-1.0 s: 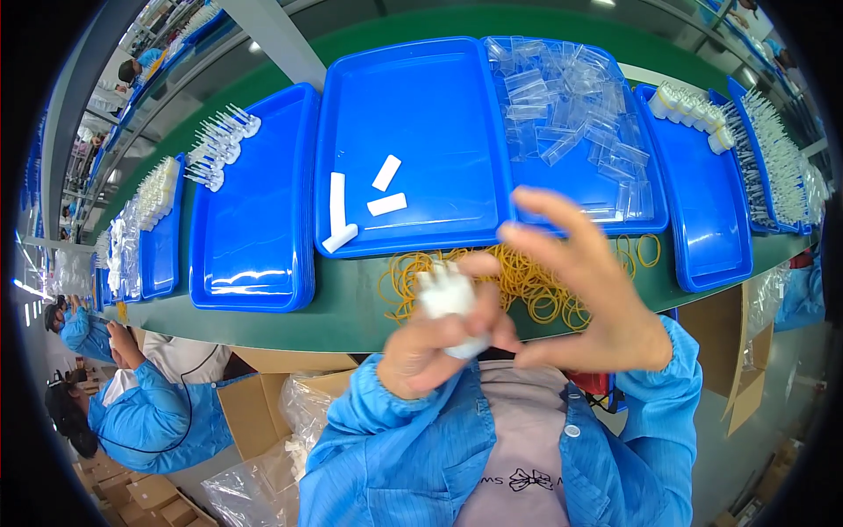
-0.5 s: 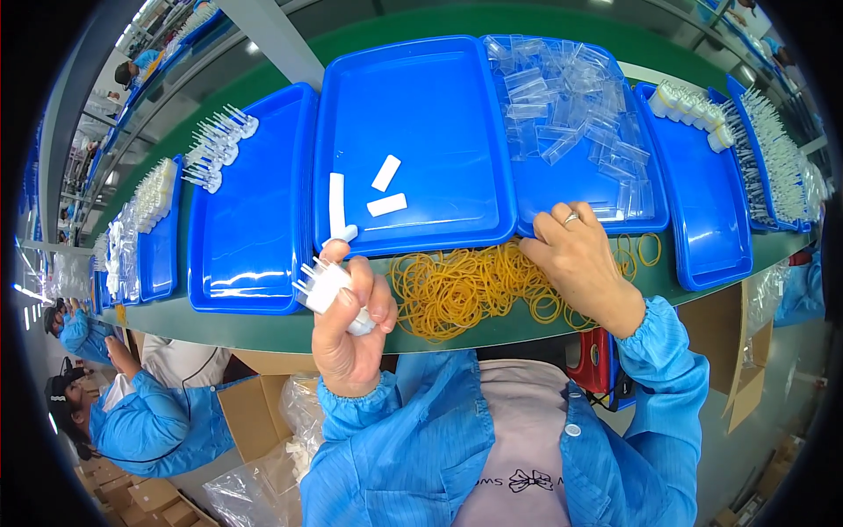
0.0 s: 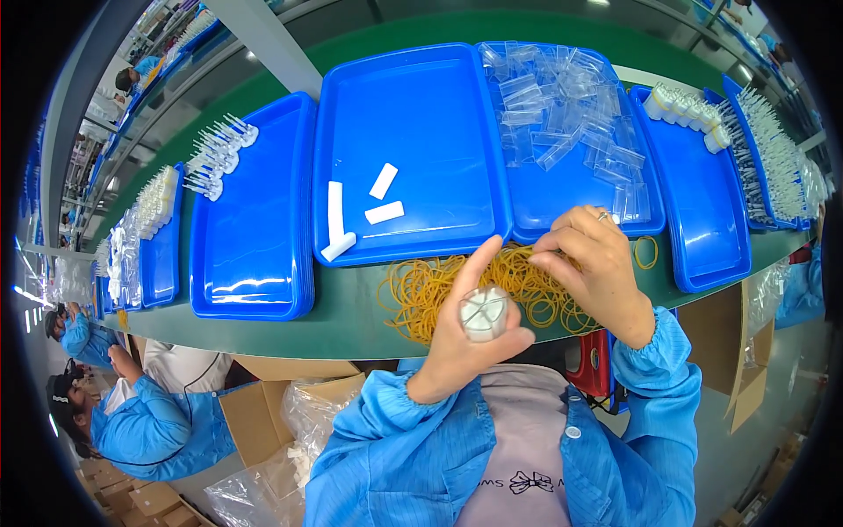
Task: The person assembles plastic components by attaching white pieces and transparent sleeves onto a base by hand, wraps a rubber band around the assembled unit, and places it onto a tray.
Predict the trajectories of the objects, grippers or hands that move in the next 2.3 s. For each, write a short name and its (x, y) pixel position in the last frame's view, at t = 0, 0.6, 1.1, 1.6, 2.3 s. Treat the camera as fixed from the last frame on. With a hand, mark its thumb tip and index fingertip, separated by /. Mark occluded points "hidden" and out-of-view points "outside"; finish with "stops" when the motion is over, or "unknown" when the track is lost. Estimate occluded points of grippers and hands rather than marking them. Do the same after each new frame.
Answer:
white plastic assembly with pronged base: (483, 314) (456, 318) (429, 321) (494, 354) (688, 217)
left hand: (528, 339)/(495, 247) (548, 318)/(536, 283) (436, 339)/(456, 299) (518, 384)/(484, 273) (358, 279)/(350, 254)
right hand: (538, 260)/(546, 250) (515, 351)/(537, 350) (597, 376)/(600, 363) (506, 381)/(494, 320) (701, 226)/(701, 200)

